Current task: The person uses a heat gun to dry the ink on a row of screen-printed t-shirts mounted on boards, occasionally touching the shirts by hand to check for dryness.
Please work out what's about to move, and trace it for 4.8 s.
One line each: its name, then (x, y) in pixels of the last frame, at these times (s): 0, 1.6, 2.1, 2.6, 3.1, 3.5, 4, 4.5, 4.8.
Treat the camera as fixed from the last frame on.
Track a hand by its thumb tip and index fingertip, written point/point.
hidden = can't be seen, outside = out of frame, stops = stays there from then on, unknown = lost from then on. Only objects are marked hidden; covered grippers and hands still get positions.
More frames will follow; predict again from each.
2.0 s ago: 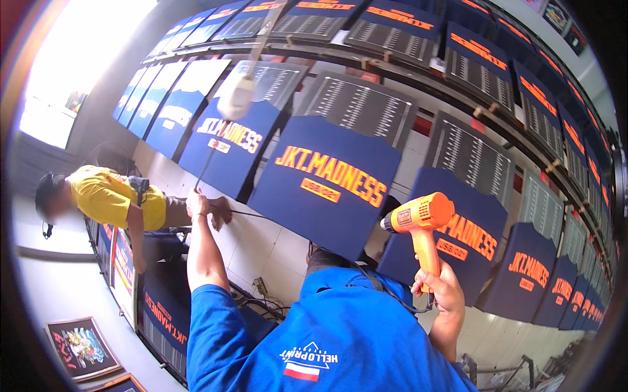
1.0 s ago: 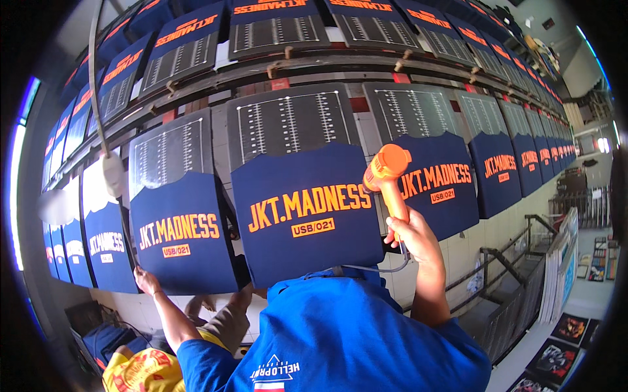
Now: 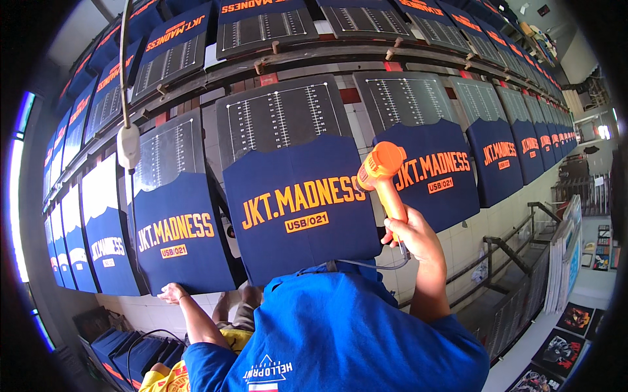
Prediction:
orange heat gun: (382, 174) (352, 163) (348, 182) (346, 190) (336, 166) (330, 172) (337, 191) (313, 173) (324, 171)
left hand: (162, 287)/(158, 293) (161, 284)/(170, 273) stops
right hand: (389, 221)/(387, 216) (364, 207)/(361, 204) (364, 228)/(361, 221) (363, 237)/(360, 228) (349, 213)/(348, 210) (347, 219)/(346, 215) (356, 239)/(352, 229) (334, 220)/(332, 212) (342, 220)/(341, 212)

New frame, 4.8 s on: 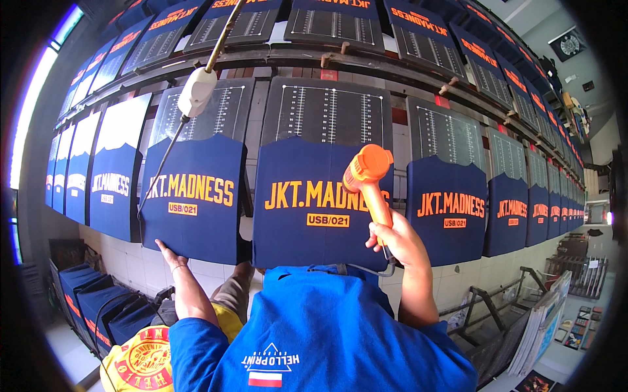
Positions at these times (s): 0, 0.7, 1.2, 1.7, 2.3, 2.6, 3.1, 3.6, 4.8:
orange heat gun: (368, 176) (348, 190) (348, 177) (332, 191) (323, 171) (325, 177) (309, 192) (301, 178) (286, 192)
right hand: (372, 226)/(370, 219) (360, 239)/(358, 231) (358, 228)/(356, 218) (348, 240)/(345, 230) (338, 221)/(336, 213) (340, 228)/(338, 221) (331, 242)/(330, 236) (320, 226)/(318, 219) (313, 239)/(312, 230)

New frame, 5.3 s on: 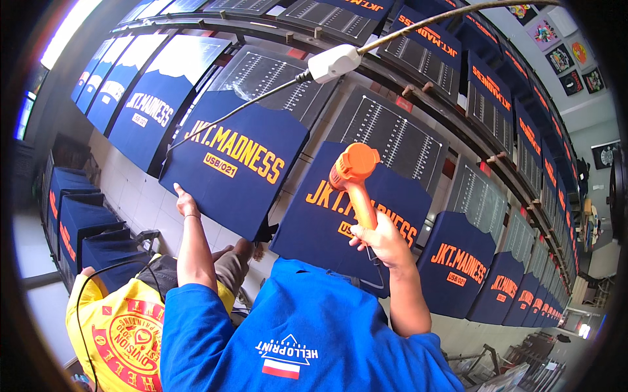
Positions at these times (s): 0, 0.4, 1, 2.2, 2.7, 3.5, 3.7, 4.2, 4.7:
orange heat gun: (354, 175) (351, 172) (327, 186) (328, 189) (374, 222) (380, 230) (383, 232) (398, 239) (409, 245)
left hand: (176, 182)/(188, 195) (177, 182)/(190, 195) (175, 182)/(189, 196) (174, 182)/(188, 196) (174, 180)/(187, 194) (324, 204)/(320, 182) (335, 204)/(329, 181) (336, 210)/(329, 186) (336, 204)/(330, 180)
right hand: (352, 227)/(353, 215) (352, 223)/(351, 213) (335, 238)/(335, 230) (339, 243)/(338, 234) (371, 273)/(369, 261) (381, 279)/(377, 271) (383, 280)/(381, 271) (395, 284)/(392, 274) (403, 289)/(401, 278)

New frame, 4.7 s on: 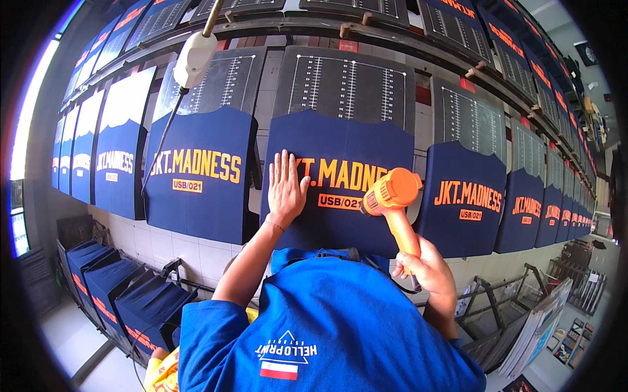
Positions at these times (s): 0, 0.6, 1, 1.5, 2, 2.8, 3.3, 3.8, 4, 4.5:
orange heat gun: (392, 201) (399, 181) (431, 174) (264, 167) (179, 145) (204, 191) (205, 166) (204, 149) (201, 157) (209, 177)
power cord with white plug socket: (195, 61) (195, 61) (195, 61) (188, 85) (52, 112) (106, 81) (55, 84) (40, 137) (67, 116) (67, 117)
left hand: (306, 178)/(291, 156) (309, 212)/(292, 189) (194, 183)/(164, 177) (140, 197)/(141, 203) (101, 211)/(104, 212) (121, 212)/(119, 220) (75, 196)/(79, 197) (77, 199)/(77, 198) (87, 193)/(87, 195) (90, 198)/(91, 201)
right hand: (398, 255)/(396, 239) (404, 228)/(399, 224) (428, 220)/(423, 201) (277, 215)/(276, 209) (171, 197)/(183, 188) (191, 227)/(199, 226) (195, 197)/(201, 203) (192, 183)/(197, 189) (189, 192)/(196, 199) (196, 213)/(202, 218)

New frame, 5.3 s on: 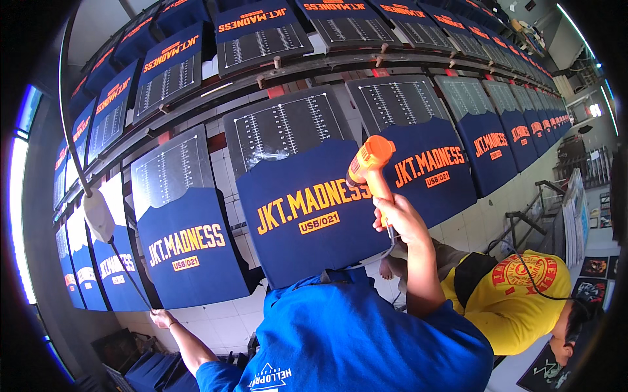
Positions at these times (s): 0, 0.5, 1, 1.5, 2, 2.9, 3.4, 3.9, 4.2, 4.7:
orange heat gun: (371, 165) (348, 164) (354, 174) (349, 194) (341, 177) (330, 180) (329, 197) (316, 178) (306, 174) (308, 199)
power cord with white plug socket: (98, 216) (154, 158) (166, 162) (151, 139) (161, 151) (175, 135) (185, 144) (176, 130) (170, 148) (179, 131)
left hand: (149, 307)/(150, 309) (154, 292)/(154, 293) (157, 288)/(154, 293) (157, 287)/(154, 293) (157, 288)/(155, 294) (158, 287)/(155, 293) (158, 287)/(155, 294) (160, 283)/(154, 291) stops
right hand: (376, 201)/(376, 205) (357, 196)/(357, 202) (360, 211)/(361, 214) (360, 230)/(362, 234) (350, 214)/(351, 217) (338, 219)/(342, 225) (339, 239)/(341, 239) (327, 218)/(327, 218) (321, 213)/(322, 216) (324, 235)/(328, 238)

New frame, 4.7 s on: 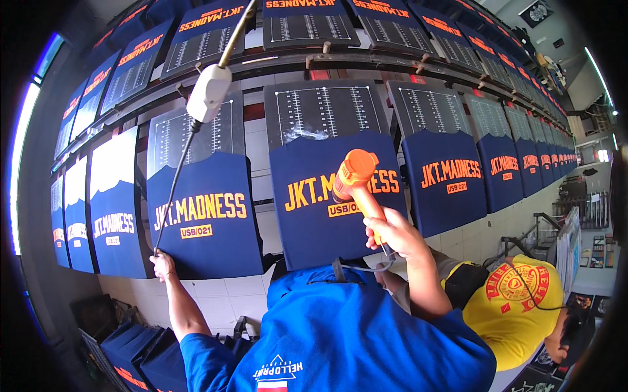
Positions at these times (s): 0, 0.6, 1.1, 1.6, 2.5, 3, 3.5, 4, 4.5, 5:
orange heat gun: (355, 180) (338, 164) (337, 187) (320, 167) (294, 173) (312, 197) (345, 200) (362, 197) (382, 195) (391, 198)
power cord with white plug socket: (209, 94) (261, 74) (266, 72) (268, 67) (272, 57) (263, 57) (245, 66) (231, 64) (224, 68) (169, 99)
left hand: (156, 247)/(154, 256) (153, 249)/(156, 253) (153, 249)/(155, 254) (153, 249)/(156, 254) (153, 249)/(156, 254) (153, 249)/(156, 254) (152, 248)/(154, 253) (152, 248)/(153, 253) (152, 248)/(152, 253) (137, 269)/(137, 271)
right hand: (366, 218)/(366, 221) (345, 201)/(344, 205) (345, 229)/(347, 232) (326, 209)/(328, 212) (307, 215)/(311, 219) (327, 240)/(331, 241) (356, 242)/(357, 242) (367, 239)/(368, 239) (382, 235)/(382, 235) (383, 239)/(383, 238)

